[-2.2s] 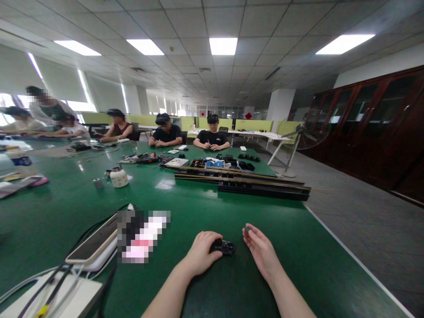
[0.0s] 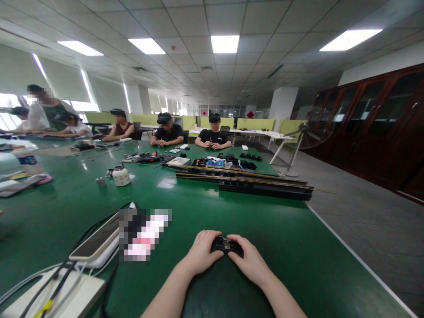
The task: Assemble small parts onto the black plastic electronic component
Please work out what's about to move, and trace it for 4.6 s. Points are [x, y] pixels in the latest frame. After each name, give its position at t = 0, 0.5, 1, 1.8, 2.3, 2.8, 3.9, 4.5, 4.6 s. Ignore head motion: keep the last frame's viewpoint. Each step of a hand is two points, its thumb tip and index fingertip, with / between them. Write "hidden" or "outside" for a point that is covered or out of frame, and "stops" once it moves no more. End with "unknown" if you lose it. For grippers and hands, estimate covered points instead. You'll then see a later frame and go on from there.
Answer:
right hand: [232, 254]/[227, 239] [233, 251]/[228, 237] [232, 249]/[227, 238] [232, 247]/[228, 239] [232, 248]/[228, 239] [233, 249]/[228, 238] [229, 253]/[226, 244] [230, 255]/[227, 248] [230, 256]/[227, 248]

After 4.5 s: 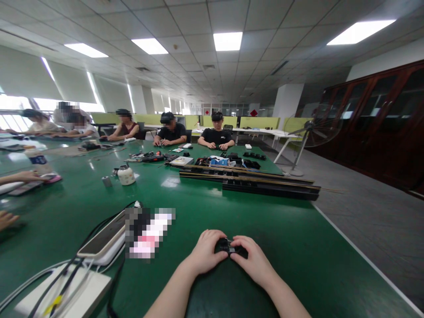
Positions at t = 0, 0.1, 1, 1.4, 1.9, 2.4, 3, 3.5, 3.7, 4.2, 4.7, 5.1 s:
small gray round part: [231, 246] [231, 247] [240, 236] [247, 230] [254, 227] [255, 226] [255, 227] [253, 228] [251, 228] [243, 232] [235, 239] [231, 242]
right hand: [234, 255]/[231, 248] [234, 256]/[231, 248] [241, 238]/[240, 235] [250, 231]/[247, 226] [257, 229]/[256, 225] [257, 230]/[256, 225] [258, 229]/[256, 225] [256, 229]/[255, 225] [253, 231]/[252, 226] [245, 236]/[244, 229] [238, 244]/[237, 236] [235, 250]/[232, 242]

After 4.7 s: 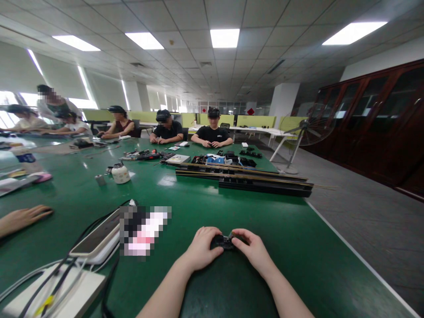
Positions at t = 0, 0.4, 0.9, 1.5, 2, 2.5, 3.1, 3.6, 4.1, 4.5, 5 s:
right hand: [233, 240]/[232, 232] [230, 246]/[228, 238] [229, 247]/[226, 242] [229, 247]/[226, 242] [229, 247]/[226, 243] [229, 247]/[226, 242] [232, 253]/[226, 240] [232, 253]/[226, 236] [233, 250]/[227, 235] [232, 248]/[227, 236] [232, 246]/[227, 235]

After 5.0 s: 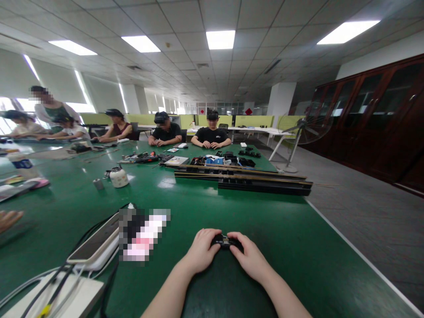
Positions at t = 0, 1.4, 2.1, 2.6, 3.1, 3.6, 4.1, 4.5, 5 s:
small gray round part: [225, 239] [226, 241] [227, 241] [227, 243] [229, 241] [235, 233] [241, 229] [244, 226] [245, 226]
left hand: [217, 246]/[222, 234] [220, 250]/[223, 238] [221, 249]/[223, 235] [222, 255]/[224, 238] stops
right hand: [233, 247]/[227, 237] [232, 253]/[226, 238] [230, 250]/[226, 243] [230, 253]/[227, 246] [231, 245]/[230, 239] [235, 237]/[236, 234] [244, 230]/[242, 223] [247, 228]/[245, 223] [248, 227]/[246, 223]

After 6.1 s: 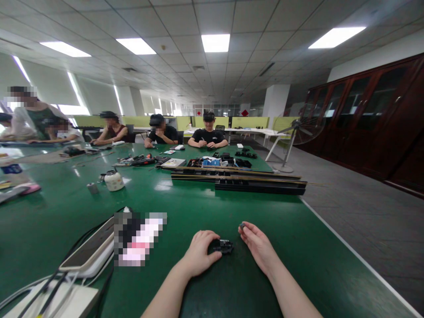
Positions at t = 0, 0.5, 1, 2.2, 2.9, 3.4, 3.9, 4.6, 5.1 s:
small gray round part: [241, 226] [236, 230] [226, 240] [224, 241] [224, 240] [227, 238] [222, 238] [218, 241] [219, 243]
left hand: [219, 256]/[221, 241] [219, 256]/[221, 241] [219, 256]/[221, 242] [218, 253]/[220, 235] [218, 250]/[220, 236] [223, 251]/[221, 233] [212, 226]/[223, 232] [210, 226]/[224, 230] [214, 231]/[224, 233]
right hand: [244, 227]/[243, 224] [237, 232]/[236, 226] [229, 242]/[227, 235] [229, 256]/[224, 237] [229, 249]/[225, 235] [231, 242]/[231, 231] [226, 243]/[223, 235] [224, 256]/[216, 246] [225, 255]/[216, 249]

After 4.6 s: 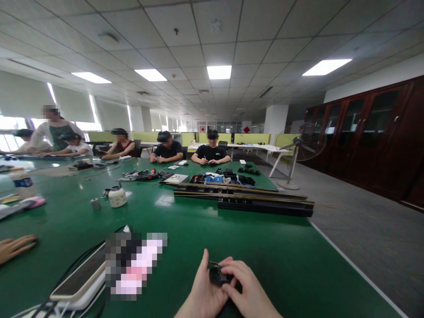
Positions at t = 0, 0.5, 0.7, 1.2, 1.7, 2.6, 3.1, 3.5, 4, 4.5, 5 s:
small gray round part: [221, 269] [222, 272] [222, 273] [233, 262] [242, 253] [246, 251] [245, 252] [245, 252] [244, 251] [241, 253] [231, 263]
left hand: [212, 250]/[227, 256] [217, 257]/[228, 260] stops
right hand: [227, 289]/[219, 276] [228, 287]/[219, 279] [228, 286]/[221, 275] [233, 266]/[232, 259] [246, 255]/[244, 249] [249, 253]/[247, 248] [250, 253]/[247, 249] [249, 253]/[247, 249] [248, 254]/[247, 249] [244, 255]/[241, 249] [233, 267]/[230, 258]

